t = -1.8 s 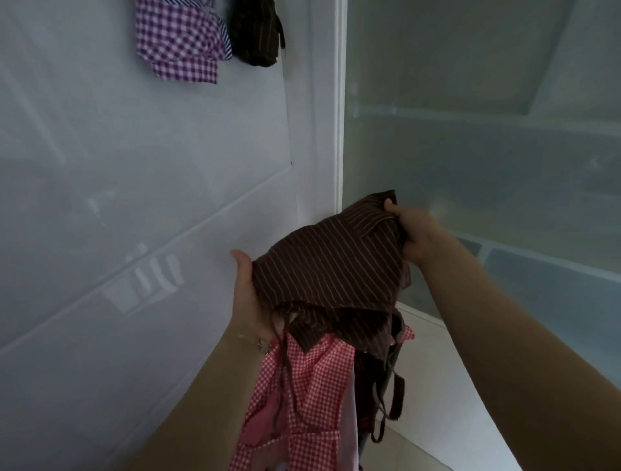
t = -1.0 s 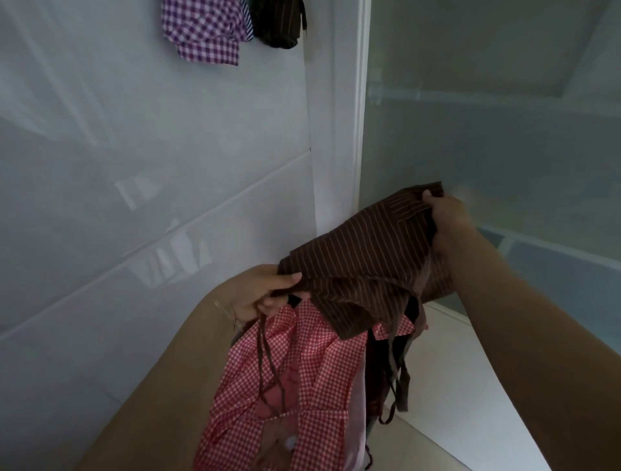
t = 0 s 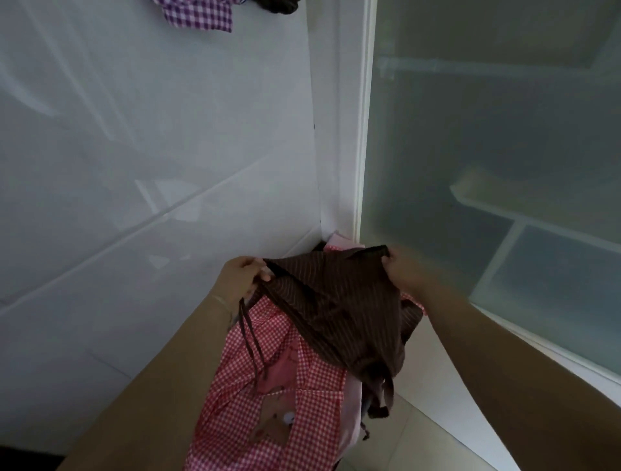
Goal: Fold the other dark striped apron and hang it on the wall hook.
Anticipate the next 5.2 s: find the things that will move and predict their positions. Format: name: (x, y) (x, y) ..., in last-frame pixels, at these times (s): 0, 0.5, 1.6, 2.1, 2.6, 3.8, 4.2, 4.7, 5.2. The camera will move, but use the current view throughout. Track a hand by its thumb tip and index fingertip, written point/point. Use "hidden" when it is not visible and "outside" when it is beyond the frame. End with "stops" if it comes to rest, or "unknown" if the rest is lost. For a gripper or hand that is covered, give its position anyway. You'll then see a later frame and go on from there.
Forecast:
dark brown striped apron: (344, 306) (348, 292) (348, 317) (328, 281) (330, 292) (296, 291) (238, 244) (240, 361) (283, 404)
left hand: (260, 260)/(266, 267) (255, 230)/(265, 231) (289, 203)/(291, 238) (298, 178)/(309, 200) (303, 187)/(312, 199) (206, 226)/(215, 227) (155, 194)/(161, 180) (166, 275)/(171, 279) (224, 336)/(218, 325)
right hand: (384, 254)/(382, 255) (400, 224)/(404, 202) (310, 198)/(322, 221) (323, 188)/(320, 195) (323, 212)/(331, 227) (371, 233)/(372, 232) (371, 195)/(381, 192) (365, 295)/(359, 285) (395, 338)/(405, 331)

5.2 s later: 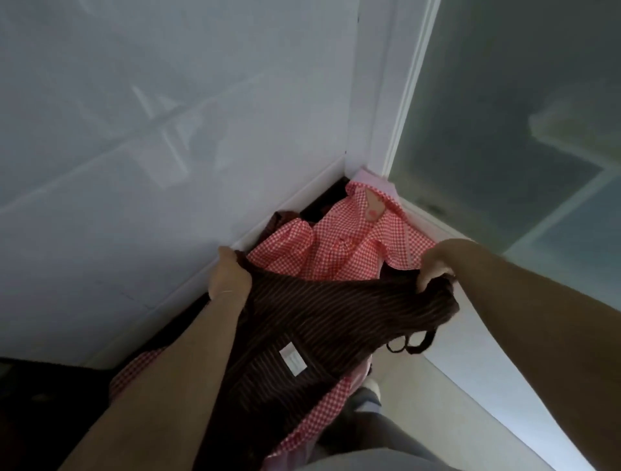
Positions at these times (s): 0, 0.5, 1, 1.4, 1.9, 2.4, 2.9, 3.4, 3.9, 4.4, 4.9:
dark brown striped apron: (296, 340) (322, 312) (314, 321) (313, 323) (305, 323) (301, 323) (298, 321) (293, 330) (285, 331) (289, 336) (294, 349)
left hand: (236, 269)/(231, 256) (269, 257)/(267, 256) (280, 268)/(269, 270) (276, 297)/(280, 282) (256, 285)/(250, 270) (250, 295)/(253, 286) (242, 330)/(240, 316) (228, 339)/(222, 330) (202, 350)/(182, 360) (195, 351)/(194, 349) (195, 377)/(181, 377)
right hand: (420, 289)/(430, 281) (345, 281)/(349, 260) (364, 294)/(375, 299) (336, 313)/(345, 291) (318, 338)/(337, 306) (318, 336)/(337, 303) (318, 336)/(337, 305) (318, 341)/(337, 310) (319, 342)/(338, 310) (357, 326)/(385, 332) (366, 335)/(364, 342)

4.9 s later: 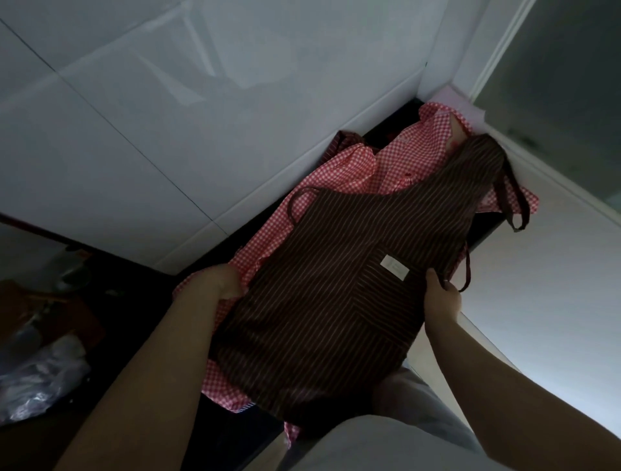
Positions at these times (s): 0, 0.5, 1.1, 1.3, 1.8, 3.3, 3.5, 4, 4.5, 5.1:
dark brown striped apron: (349, 277) (355, 283) (380, 263) (387, 255) (392, 250) (373, 269) (377, 268) (362, 277) (350, 287) (351, 288)
left hand: (252, 291)/(237, 290) (317, 224)/(302, 222) (340, 172)/(336, 174) (352, 161)/(338, 168) (405, 179)/(388, 180) (398, 205)/(395, 218) (375, 182)/(394, 213) (373, 250)/(361, 244) (392, 287)/(386, 261) (414, 249)/(401, 255)
right hand: (429, 271)/(422, 279) (412, 282)/(420, 284) (468, 206)/(457, 224) (506, 182)/(476, 193) (537, 132)/(511, 141) (418, 224)/(422, 235) (405, 233)/(401, 227) (367, 295)/(357, 302) (428, 297)/(414, 300) (426, 299)/(439, 299)

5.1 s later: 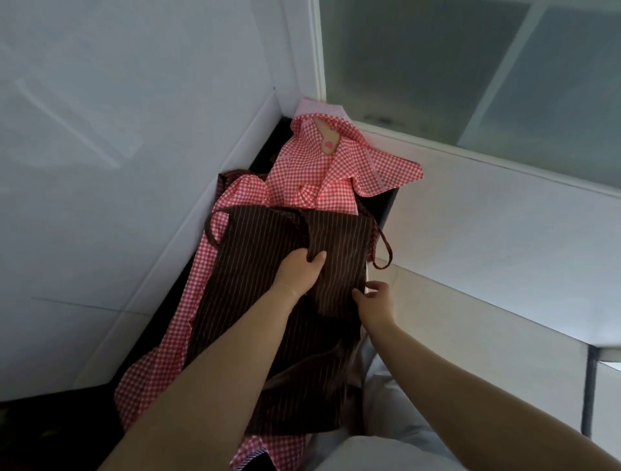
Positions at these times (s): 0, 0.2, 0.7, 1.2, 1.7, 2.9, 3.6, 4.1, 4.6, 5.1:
dark brown striped apron: (286, 311) (287, 314) (293, 313) (286, 308) (281, 310) (241, 304) (248, 303) (252, 304) (255, 274) (297, 246)
left hand: (323, 251)/(318, 259) (320, 279)/(304, 285) (314, 290)/(302, 281) (343, 358)/(340, 311) (327, 346)/(322, 315) (211, 288)/(212, 283) (230, 282)/(232, 291) (239, 278)/(220, 274) (253, 271)/(234, 241) (250, 267)/(255, 274)
right hand: (355, 289)/(368, 283) (348, 289)/(364, 281) (342, 295)/(356, 289) (340, 306)/(348, 319) (343, 313)/(349, 311) (281, 284)/(287, 259) (274, 229)/(290, 216) (272, 226)/(298, 216) (278, 205)/(256, 187) (316, 136)/(343, 118)

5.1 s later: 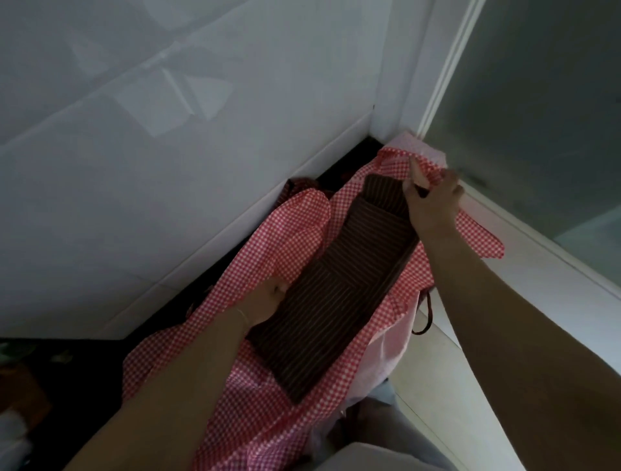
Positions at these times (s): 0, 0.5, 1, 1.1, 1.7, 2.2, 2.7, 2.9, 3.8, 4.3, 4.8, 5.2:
dark brown striped apron: (340, 286) (342, 293) (348, 297) (357, 278) (374, 263) (370, 266) (365, 263) (368, 259) (365, 269) (368, 265) (371, 254) (374, 247)
left hand: (286, 286)/(288, 293) (292, 305)/(286, 296) (294, 317)/(299, 324) (310, 281)/(319, 293) (363, 244)/(362, 236) (361, 291)/(367, 275) (331, 304)/(339, 289) (337, 285)/(338, 283) (336, 267)/(330, 254) (352, 296)/(347, 283) (355, 255)/(349, 242) (350, 237)/(344, 240)
right hand: (403, 185)/(439, 173) (342, 358)/(330, 310) (344, 348)/(334, 312) (354, 320)/(350, 305) (392, 267)/(384, 270) (393, 281)/(403, 282) (361, 318)/(359, 299) (373, 299)/(369, 289) (376, 306)/(384, 293) (363, 298)/(365, 281) (377, 279)/(379, 264) (363, 286)/(367, 259)

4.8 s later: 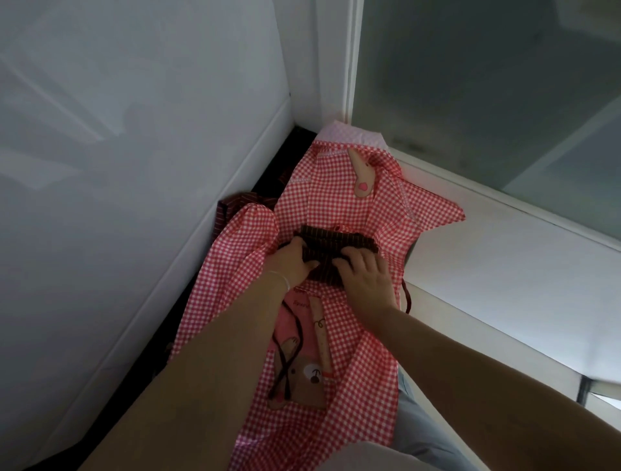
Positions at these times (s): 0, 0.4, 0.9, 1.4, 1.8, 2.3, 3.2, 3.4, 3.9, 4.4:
dark brown striped apron: (332, 254) (332, 247) (292, 251) (285, 271) (289, 227) (230, 216) (196, 301) (185, 309) (175, 305) (209, 339)
left hand: (316, 261)/(306, 247) (304, 245)/(299, 251) (290, 228)/(289, 224) (251, 227)/(300, 229) (259, 226)/(298, 221) (241, 241)/(250, 228) (199, 290)/(222, 285) (184, 291)/(213, 288) (171, 289)/(200, 299) (245, 301)/(223, 301)
right hand: (345, 280)/(343, 263) (333, 290)/(329, 260) (305, 271)/(295, 252) (296, 240)/(301, 252) (312, 206)/(272, 233) (235, 217)/(224, 225) (235, 243)/(217, 206) (230, 241)/(229, 243) (277, 156)/(265, 178) (160, 335)/(195, 334)

